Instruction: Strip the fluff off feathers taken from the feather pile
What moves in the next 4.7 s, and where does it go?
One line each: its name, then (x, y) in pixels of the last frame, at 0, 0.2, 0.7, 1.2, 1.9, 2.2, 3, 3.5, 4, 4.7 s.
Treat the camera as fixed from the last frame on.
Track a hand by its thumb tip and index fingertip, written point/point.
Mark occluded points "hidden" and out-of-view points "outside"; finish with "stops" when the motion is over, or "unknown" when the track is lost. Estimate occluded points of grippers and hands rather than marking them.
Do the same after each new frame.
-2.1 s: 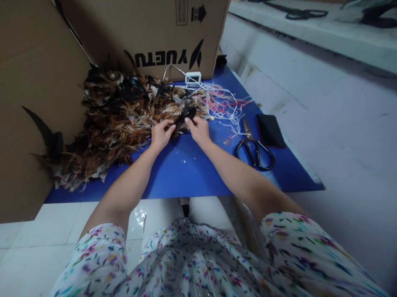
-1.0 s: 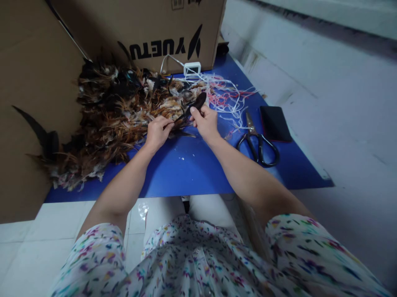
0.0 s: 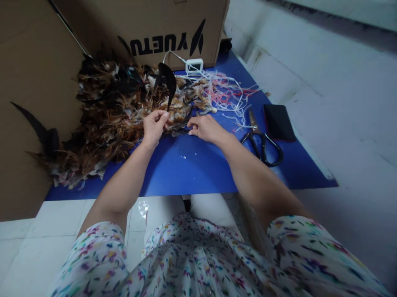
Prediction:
curved black feather bunch: (169, 81) (174, 84) (173, 84) (174, 86) (173, 90) (172, 90) (176, 89) (163, 87) (184, 91) (190, 92)
left hand: (169, 111)/(168, 116) (172, 113)/(170, 118) (176, 117)/(173, 121) (181, 119)/(176, 122) (179, 120)/(174, 123) (177, 120)/(174, 123) (177, 120)/(174, 124) (173, 114)/(170, 120) (182, 116)/(178, 123) (186, 119)/(180, 123)
right hand: (190, 133)/(187, 130) (191, 126)/(189, 128) (193, 113)/(190, 117) (192, 113)/(189, 115) (191, 112)/(188, 116) (190, 112)/(188, 116) (189, 113)/(187, 117) (178, 122)/(179, 125) (182, 118)/(186, 124) (186, 114)/(189, 121)

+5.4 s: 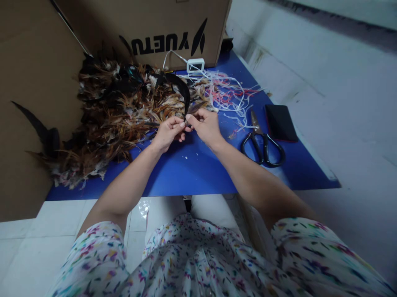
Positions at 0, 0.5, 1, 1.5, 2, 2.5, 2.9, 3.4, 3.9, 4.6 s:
curved black feather bunch: (184, 90) (194, 96) (192, 97) (195, 89) (157, 86) (157, 85) (160, 85) (161, 85) (162, 86) (175, 89)
left hand: (190, 122)/(183, 125) (191, 122)/(184, 126) (190, 124)/(185, 128) (190, 125)/(184, 129) (177, 112)/(171, 118) (175, 112)/(171, 118) (178, 113)/(172, 119) (178, 113)/(172, 119) (181, 114)/(174, 121) (186, 121)/(181, 126)
right hand: (186, 115)/(189, 122) (185, 118)/(191, 125) (182, 118)/(191, 124) (180, 117)/(190, 125) (191, 116)/(192, 118) (195, 126)/(191, 128) (196, 127)/(194, 128) (199, 115)/(198, 118) (193, 111)/(199, 107) (187, 115)/(192, 109)

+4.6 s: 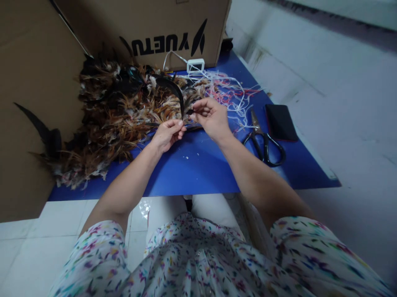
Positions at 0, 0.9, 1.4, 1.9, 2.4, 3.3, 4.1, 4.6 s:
curved black feather bunch: (176, 89) (181, 91) (177, 97) (178, 95) (153, 90) (152, 89) (166, 89) (181, 90)
left hand: (187, 121)/(182, 126) (188, 123)/(184, 127) (189, 124)/(186, 128) (191, 124)/(186, 128) (175, 110)/(173, 117) (175, 111)/(172, 118) (182, 116)/(176, 120) (186, 120)/(181, 124)
right hand: (187, 115)/(192, 109) (187, 118)/(189, 114) (188, 120)/(187, 115) (185, 118)/(187, 115) (192, 121)/(190, 119) (192, 122)/(189, 124) (194, 119)/(189, 120) (194, 118)/(189, 121)

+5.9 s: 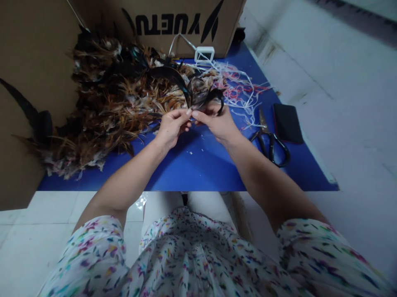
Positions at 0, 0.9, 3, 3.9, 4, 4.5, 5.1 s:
curved black feather bunch: (176, 78) (184, 90) (177, 96) (180, 96) (180, 97) (177, 97) (176, 98)
broad black feather: (212, 96) (209, 95) (201, 95) (207, 95) (209, 95) (212, 97) (213, 101)
left hand: (194, 109)/(192, 116) (197, 127)/(191, 130) (191, 127)/(187, 132) stops
right hand: (190, 111)/(196, 116) (188, 122)/(196, 127) unknown

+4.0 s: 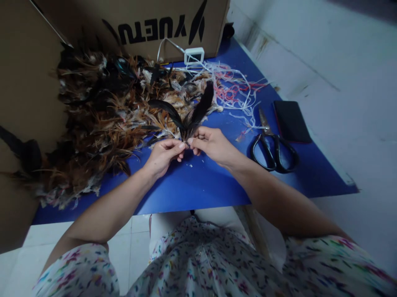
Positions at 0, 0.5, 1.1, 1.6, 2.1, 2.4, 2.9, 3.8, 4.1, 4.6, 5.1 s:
broad black feather: (203, 106) (207, 107) (209, 110) (202, 107) (193, 107) (209, 111) (210, 106) (204, 99) (215, 105) (219, 128) (201, 143)
right hand: (186, 142)/(192, 143) (188, 142)/(191, 142) (189, 143)/(192, 143) (190, 144)/(193, 146) (189, 143)/(191, 143) (191, 142)/(194, 146) (190, 142)/(193, 142) (183, 137)/(191, 138) (186, 133)/(197, 135) (193, 140)/(195, 133) (200, 126)/(196, 131)

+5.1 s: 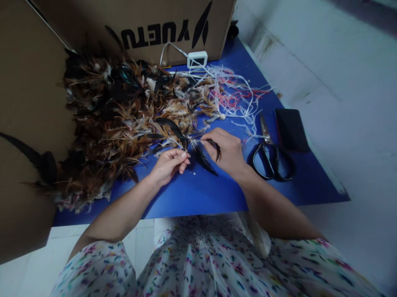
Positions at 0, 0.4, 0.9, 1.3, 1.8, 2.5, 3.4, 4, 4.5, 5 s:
curved black feather bunch: (174, 128) (175, 129) (178, 129) (179, 129) (181, 128) (184, 129) (167, 126) stops
broad black feather: (204, 162) (204, 162) (204, 162) (204, 162) (204, 162) (204, 162) (208, 166) (207, 163) (213, 155) (219, 148)
right hand: (204, 141)/(200, 145) (198, 147)/(196, 149) (198, 150)/(195, 155) (199, 151)/(196, 156) (200, 152)/(196, 157) (199, 154)/(196, 161) (200, 152)/(200, 151) (205, 147)/(203, 149) (206, 140)/(203, 137) (210, 134)/(208, 134)

